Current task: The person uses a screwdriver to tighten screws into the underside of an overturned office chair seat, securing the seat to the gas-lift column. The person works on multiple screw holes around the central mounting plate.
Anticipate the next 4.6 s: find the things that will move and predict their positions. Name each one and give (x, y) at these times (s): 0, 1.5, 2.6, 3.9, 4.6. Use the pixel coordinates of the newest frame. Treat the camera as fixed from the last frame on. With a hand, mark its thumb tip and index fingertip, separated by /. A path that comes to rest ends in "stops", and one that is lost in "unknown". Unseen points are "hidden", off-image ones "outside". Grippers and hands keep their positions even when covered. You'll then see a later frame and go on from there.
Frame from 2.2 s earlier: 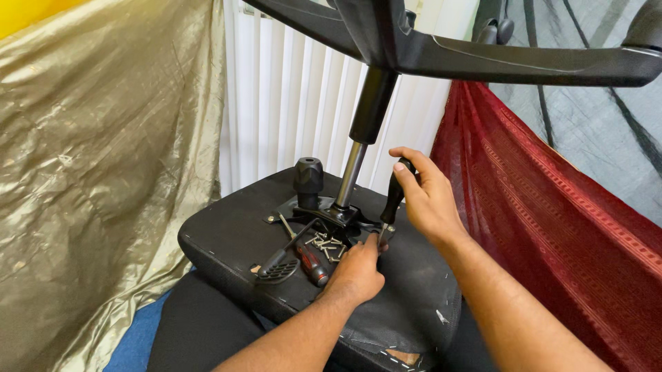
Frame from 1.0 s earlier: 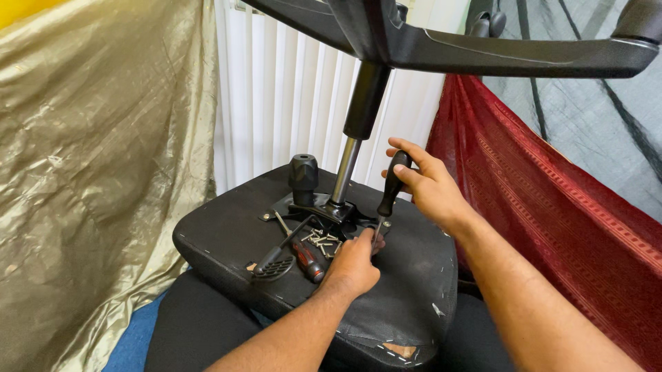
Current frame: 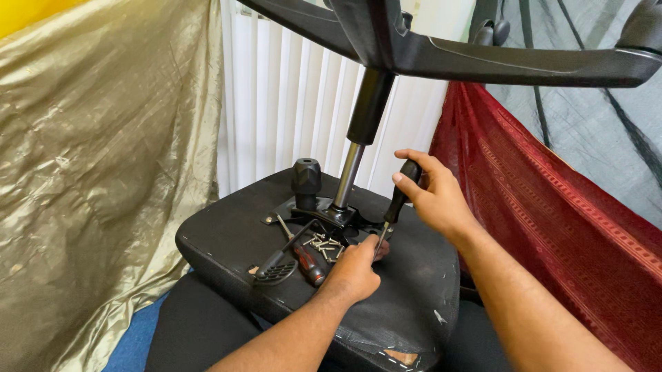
right hand: (394, 179)/(396, 156) (394, 175)/(396, 160) (409, 166)/(400, 151) (404, 177)/(401, 160) (393, 180)/(402, 162)

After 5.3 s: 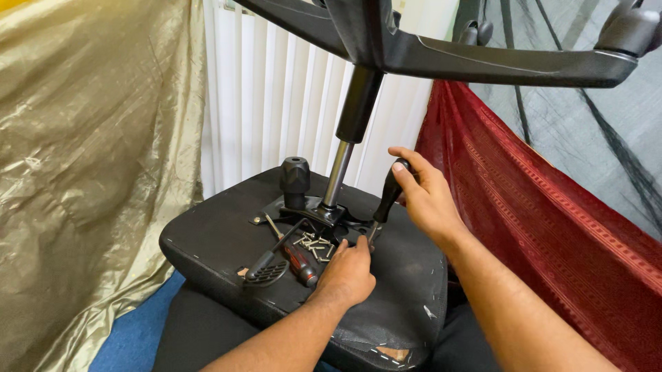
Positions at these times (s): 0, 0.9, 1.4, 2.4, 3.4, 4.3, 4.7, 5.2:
right hand: (395, 168)/(388, 154) (390, 177)/(394, 156) (379, 176)/(388, 155) (383, 172)/(394, 157) (391, 168)/(389, 146) (388, 166)/(394, 155) (388, 171)/(391, 154) (395, 167)/(390, 154)

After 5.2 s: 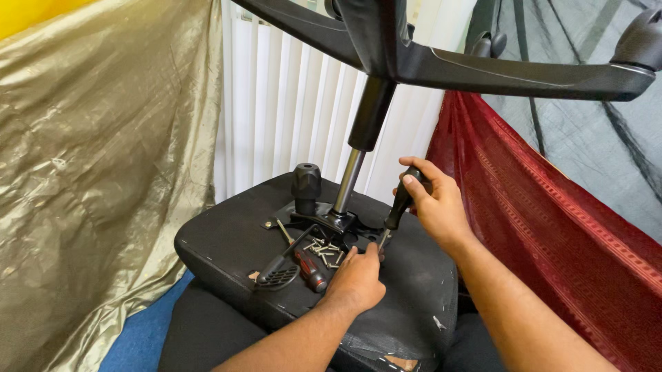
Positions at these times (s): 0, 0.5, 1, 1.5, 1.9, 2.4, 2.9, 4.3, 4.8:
right hand: (405, 178)/(400, 165) (398, 179)/(390, 161) (403, 178)/(392, 165) (391, 180)/(394, 167) (398, 173)/(391, 154) (398, 174)/(394, 154) (402, 175)/(397, 153) (391, 188)/(398, 163) (386, 183)/(391, 163)

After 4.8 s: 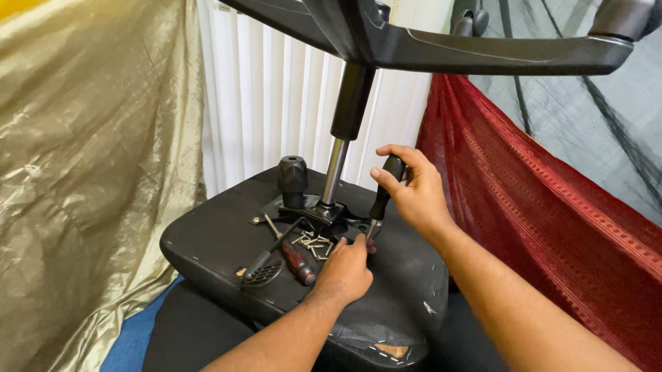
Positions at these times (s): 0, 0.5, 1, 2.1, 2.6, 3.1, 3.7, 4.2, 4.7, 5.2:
right hand: (376, 173)/(380, 153) (378, 175)/(376, 154) (386, 165)/(376, 148) (383, 171)/(379, 148) (380, 173)/(377, 148) (374, 170)/(368, 147) (379, 171)/(373, 146) (384, 168)/(378, 147) (382, 167)/(374, 143) (372, 172)/(367, 148)

